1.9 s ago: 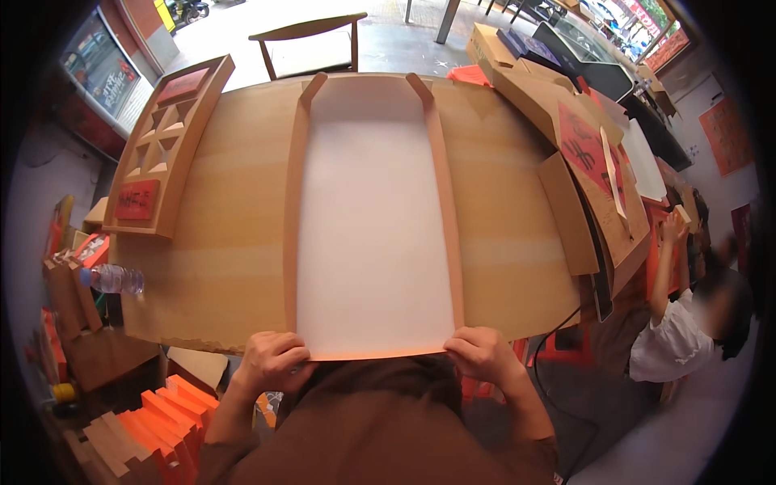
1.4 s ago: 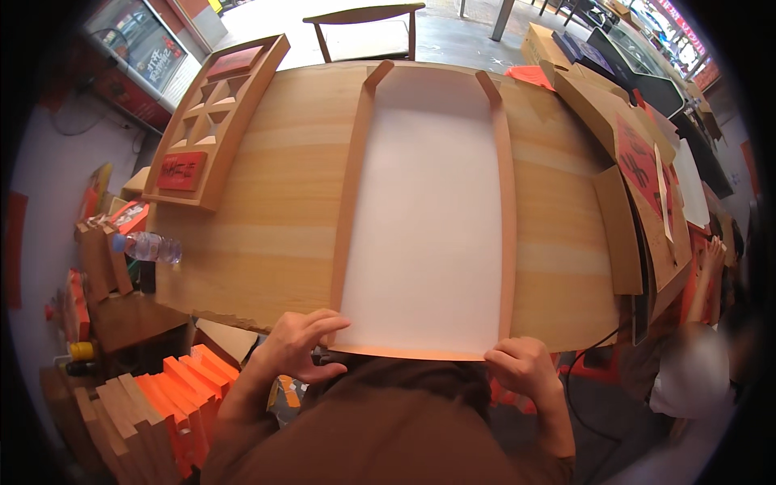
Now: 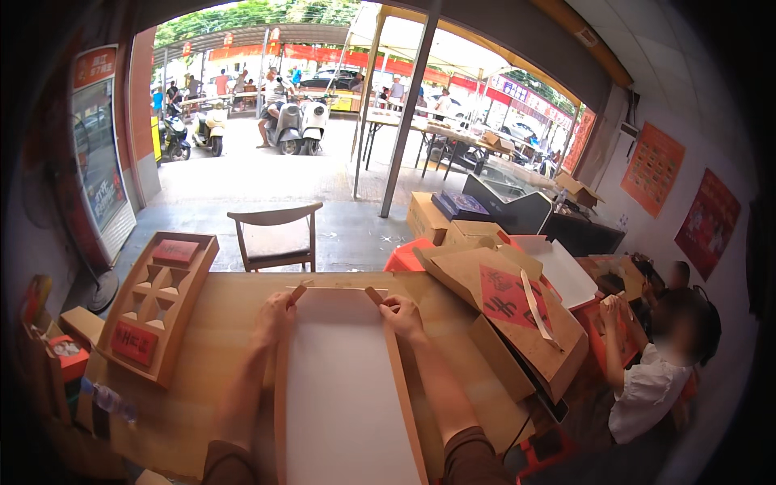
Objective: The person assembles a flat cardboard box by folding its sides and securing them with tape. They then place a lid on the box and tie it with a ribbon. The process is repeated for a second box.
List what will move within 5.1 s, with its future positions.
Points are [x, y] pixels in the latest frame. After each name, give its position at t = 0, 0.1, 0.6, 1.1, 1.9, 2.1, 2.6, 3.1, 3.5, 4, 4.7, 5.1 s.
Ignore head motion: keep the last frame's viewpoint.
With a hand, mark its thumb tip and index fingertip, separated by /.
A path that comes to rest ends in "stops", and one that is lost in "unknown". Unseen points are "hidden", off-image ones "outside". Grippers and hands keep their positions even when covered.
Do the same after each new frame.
left hand: [293, 306]/[290, 304] [290, 304]/[288, 302] [288, 300]/[287, 299] [286, 300]/[277, 292] [285, 304]/[284, 301] [281, 298]/[281, 293] [289, 305]/[284, 301] [292, 307]/[290, 300] [290, 307]/[290, 301] [291, 306]/[293, 299] [288, 298]/[286, 294] [285, 300]/[286, 295]

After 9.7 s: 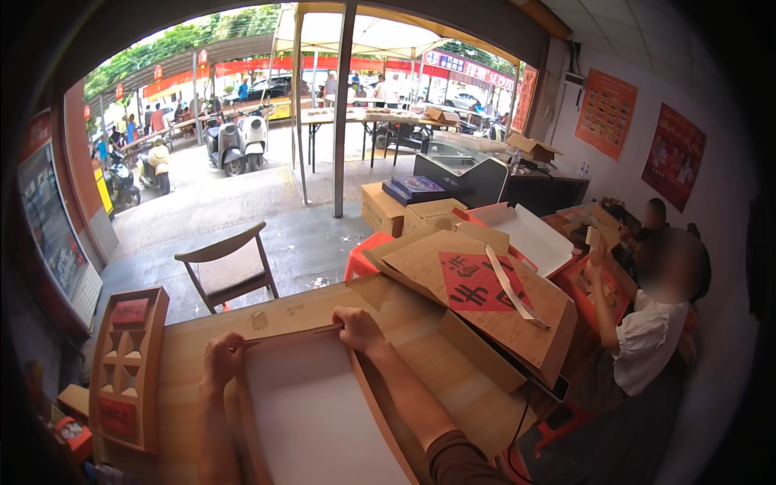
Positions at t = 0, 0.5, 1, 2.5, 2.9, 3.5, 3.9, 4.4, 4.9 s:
left hand: [246, 344]/[241, 340] [248, 343]/[247, 339] [247, 345]/[245, 339] [250, 350]/[251, 353] [249, 349]/[249, 351] [246, 349]/[247, 352] [246, 350]/[242, 356] [239, 348]/[237, 352] [254, 349]/[247, 351]
right hand: [346, 326]/[338, 321] [348, 325]/[341, 321] [346, 324]/[338, 321] [335, 330]/[335, 329] [335, 331]/[334, 330] [332, 328]/[331, 329] [317, 324]/[316, 327] [313, 335]/[315, 329] [321, 340]/[327, 335]

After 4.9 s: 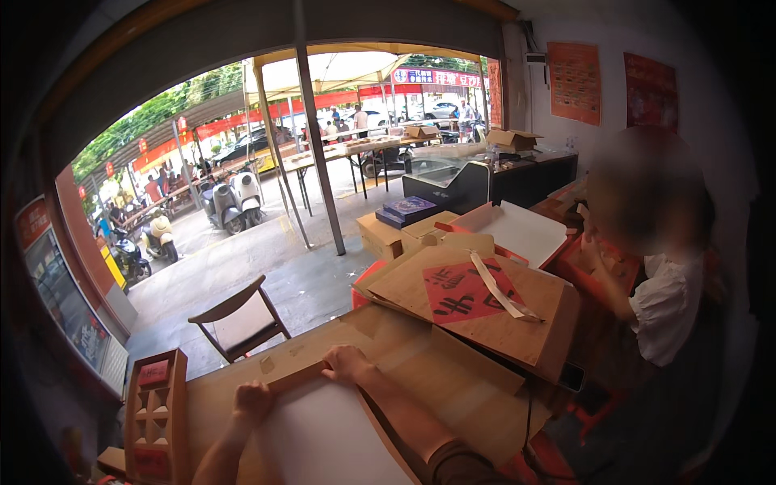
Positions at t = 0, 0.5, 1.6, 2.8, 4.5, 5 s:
shallow brown cardboard box lid with white inside: [333, 446] [326, 440] [330, 440] [311, 442] [306, 467] [312, 471]
left hand: [268, 390]/[262, 392] [264, 390]/[264, 387] [270, 389]/[272, 376] [275, 376]/[287, 360] [331, 385]/[329, 382] [328, 390]/[330, 387]
right hand: [326, 373]/[331, 367] [335, 361]/[329, 360] [342, 361]/[336, 359] [340, 366]/[332, 359] [341, 383]/[346, 379] [344, 387]/[348, 383]

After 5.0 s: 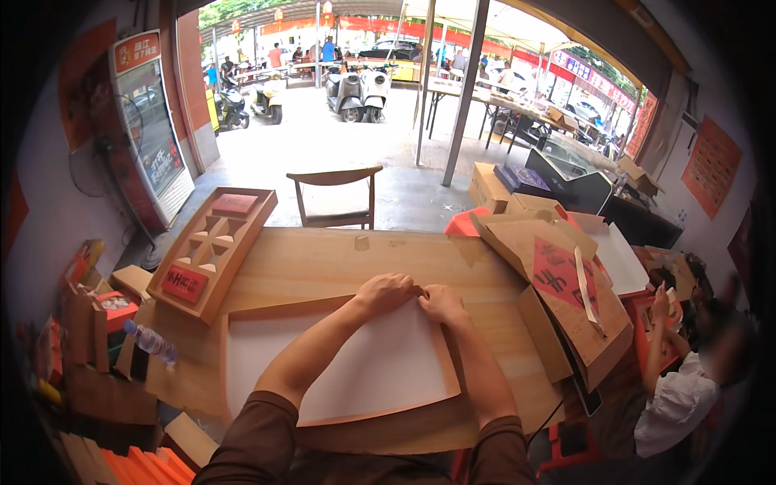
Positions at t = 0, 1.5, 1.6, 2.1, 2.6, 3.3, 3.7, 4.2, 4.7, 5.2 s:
shallow brown cardboard box lid with white inside: [343, 361] [336, 343] [333, 346] [325, 352] [320, 363] [339, 363] [392, 324] [397, 328] [394, 329] [386, 343]
left hand: [408, 293]/[410, 291] [414, 293]/[415, 298] [414, 293]/[416, 297] [421, 301]/[423, 304] [415, 311]/[416, 306] [420, 315]/[422, 310] [398, 408]/[409, 397] [404, 431]/[397, 423] [365, 435]/[354, 432] [345, 450]/[324, 442]
right hand: [420, 298]/[422, 297] [437, 294]/[435, 284] [434, 298]/[432, 287] [430, 305]/[431, 298] [424, 312]/[425, 309] [443, 316]/[440, 312] [496, 333]/[494, 333] [498, 348]/[500, 348] [469, 389]/[478, 381] [435, 447]/[460, 438]

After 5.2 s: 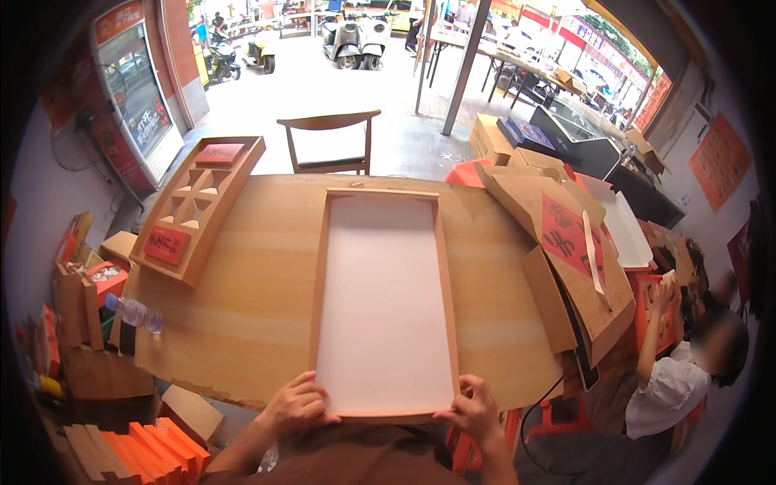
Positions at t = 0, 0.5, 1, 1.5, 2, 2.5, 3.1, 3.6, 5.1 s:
shallow brown cardboard box lid with white inside: [383, 301] [374, 329] [377, 330] [375, 319] stops
left hand: [340, 419]/[317, 411] [310, 400]/[307, 388] [355, 223]/[358, 213] [346, 214]/[346, 211] [343, 214]/[343, 212] [345, 214]/[346, 212] [344, 214]/[346, 211] [336, 213]/[337, 208] [332, 219]/[337, 212]
right hand: [433, 416]/[458, 407] [411, 453]/[438, 441] [447, 392]/[461, 376] [442, 228]/[435, 222] [440, 230]/[433, 223] [443, 229]/[436, 221] [442, 228]/[438, 217] [439, 229]/[438, 221] [444, 234]/[435, 227]

